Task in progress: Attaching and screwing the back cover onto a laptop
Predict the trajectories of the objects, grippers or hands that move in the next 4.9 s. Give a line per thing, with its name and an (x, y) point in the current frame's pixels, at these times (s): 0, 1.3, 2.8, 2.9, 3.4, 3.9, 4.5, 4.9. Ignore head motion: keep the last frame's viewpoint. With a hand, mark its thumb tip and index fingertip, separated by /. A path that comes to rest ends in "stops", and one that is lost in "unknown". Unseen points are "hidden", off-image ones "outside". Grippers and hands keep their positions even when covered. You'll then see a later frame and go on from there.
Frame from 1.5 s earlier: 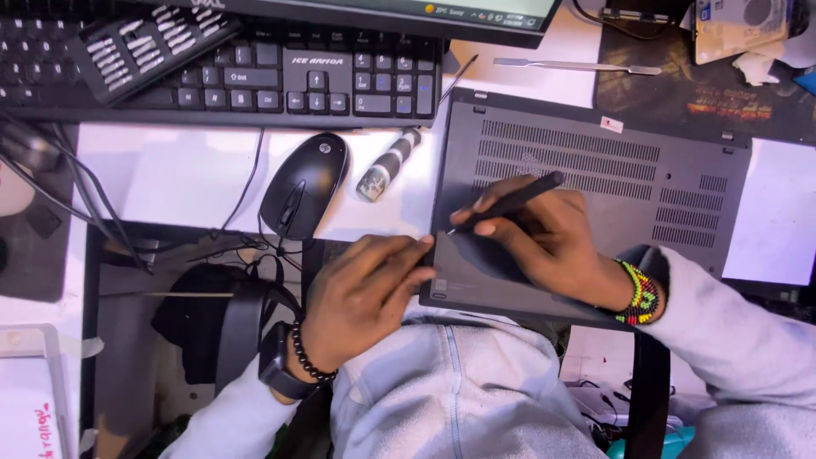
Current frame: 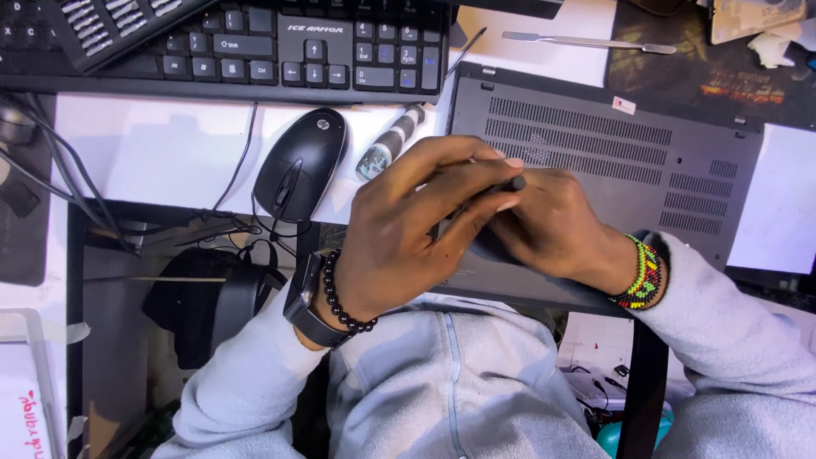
black precision screwdriver: (502, 187) (493, 207) (492, 223) (502, 219) (809, 240) (682, 205) (640, 189) (599, 180)
left hand: (509, 200)/(515, 166) (442, 214)/(522, 189) (453, 221)/(518, 214) (470, 219)/(533, 201) (534, 282)/(544, 211) (552, 312)/(557, 244) (544, 307)/(555, 240) (610, 240)/(608, 192)
right hand: (495, 204)/(499, 207) (485, 214)/(491, 220) (469, 226)/(516, 230) (479, 230)/(503, 221) (785, 248)/(805, 233) (655, 216)/(672, 200) (623, 188)/(624, 185) (603, 212)/(601, 194)

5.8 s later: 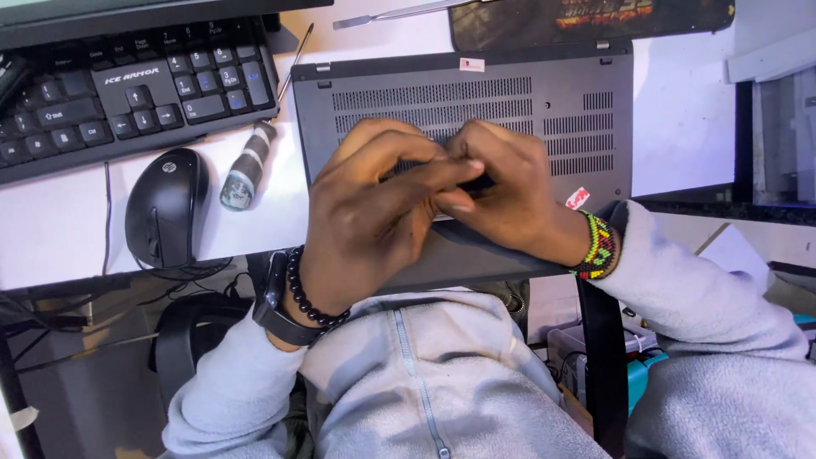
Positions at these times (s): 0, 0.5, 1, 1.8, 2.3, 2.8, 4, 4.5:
black precision screwdriver: (469, 181) (440, 163) (462, 179) (655, 67) (633, 69) (614, 83) (618, 75) (618, 63)
left hand: (442, 182)/(475, 158) (416, 179)/(471, 131) (419, 189)/(471, 166) (508, 220)/(516, 119) (509, 209)/(508, 123) (515, 200)/(520, 104) (607, 59)/(655, 34) (650, 75)/(664, 21)
right hand: (427, 181)/(461, 171) (443, 170)/(460, 174) (443, 183)/(490, 193) (628, 75)/(643, 60) (597, 75)/(616, 63) (589, 81)/(582, 89) (572, 96)/(603, 101) (573, 85)/(604, 94)

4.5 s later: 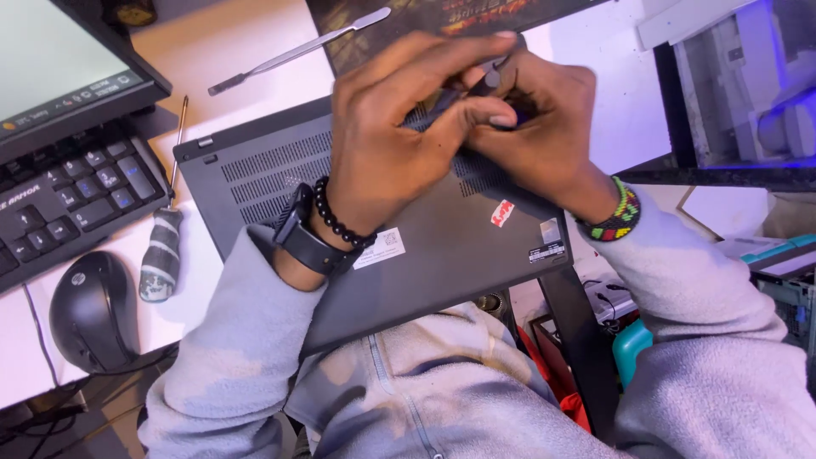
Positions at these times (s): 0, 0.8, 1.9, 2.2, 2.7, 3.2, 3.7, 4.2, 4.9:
black precision screwdriver: (485, 83) (491, 108) (713, 143) (641, 181) (631, 178) (629, 180) (625, 213) (607, 186) (613, 207)
left hand: (507, 100)/(500, 46) (515, 120)/(504, 71) (542, 233)/(539, 122) (542, 232)/(539, 126) (541, 232)/(539, 125) (540, 232)/(539, 125) (652, 234)/(645, 206) (626, 215)/(651, 167) (646, 233)/(659, 193)
right hand: (457, 104)/(492, 107) (457, 118)/(478, 111) (655, 153)/(685, 133) (598, 187)/(617, 174) (588, 184)/(608, 172) (590, 184)/(602, 176) (616, 221)/(618, 205) (570, 198)/(618, 208) (574, 221)/(618, 198)

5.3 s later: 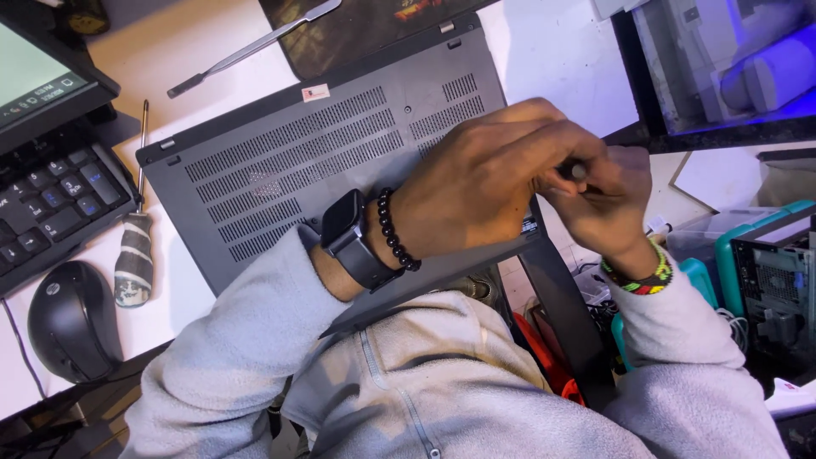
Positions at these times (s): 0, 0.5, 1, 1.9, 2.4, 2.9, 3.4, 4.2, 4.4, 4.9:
black precision screwdriver: (569, 170) (571, 165) (574, 155) (562, 245) (545, 262) (476, 243) (559, 211) (559, 214) (568, 215) (627, 98)
dark gray laptop: (345, 179) (345, 179) (345, 179) (345, 179) (345, 179) (356, 198) (366, 192) (367, 193) (360, 196) (353, 198)
left hand: (510, 174)/(599, 153) (563, 157)/(590, 154) (559, 152)/(587, 149) (237, 363)/(245, 355) (262, 349)/(264, 343) (259, 359)/(285, 358) (252, 345)/(284, 351) (264, 319)/(274, 347) (261, 339)/(252, 370) (354, 340)/(349, 296)
right hand: (540, 178)/(578, 203) (564, 183)/(574, 205) (551, 167)/(558, 182) (554, 268)/(571, 229) (545, 260)/(542, 226) (465, 221)/(467, 208) (528, 199)/(551, 179) (529, 205)/(542, 184) (555, 187)/(551, 178) (572, 101)/(607, 133)

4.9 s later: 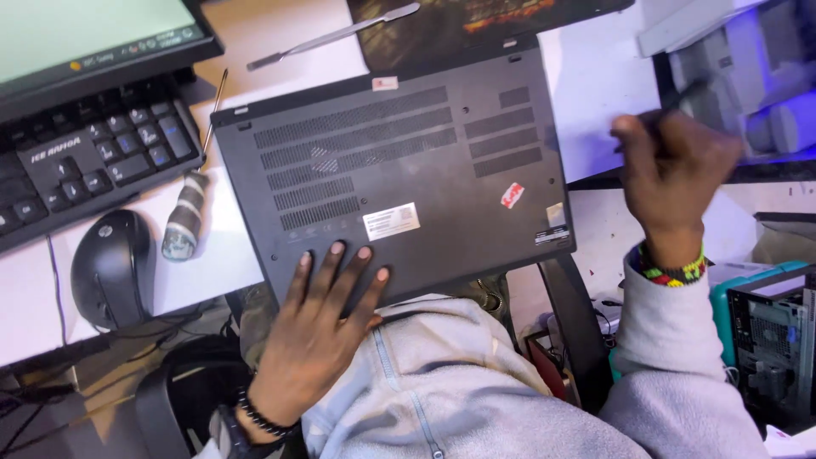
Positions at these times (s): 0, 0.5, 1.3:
black precision screwdriver: (663, 115) (576, 76) hidden
dark gray laptop: (396, 180) (396, 180) (435, 212)
left hand: (378, 318)/(383, 271) (395, 268)/(415, 228) (448, 304)/(463, 261)
right hand: (611, 115)/(639, 148) (578, 128)/(599, 149) (590, 304)/(561, 264)

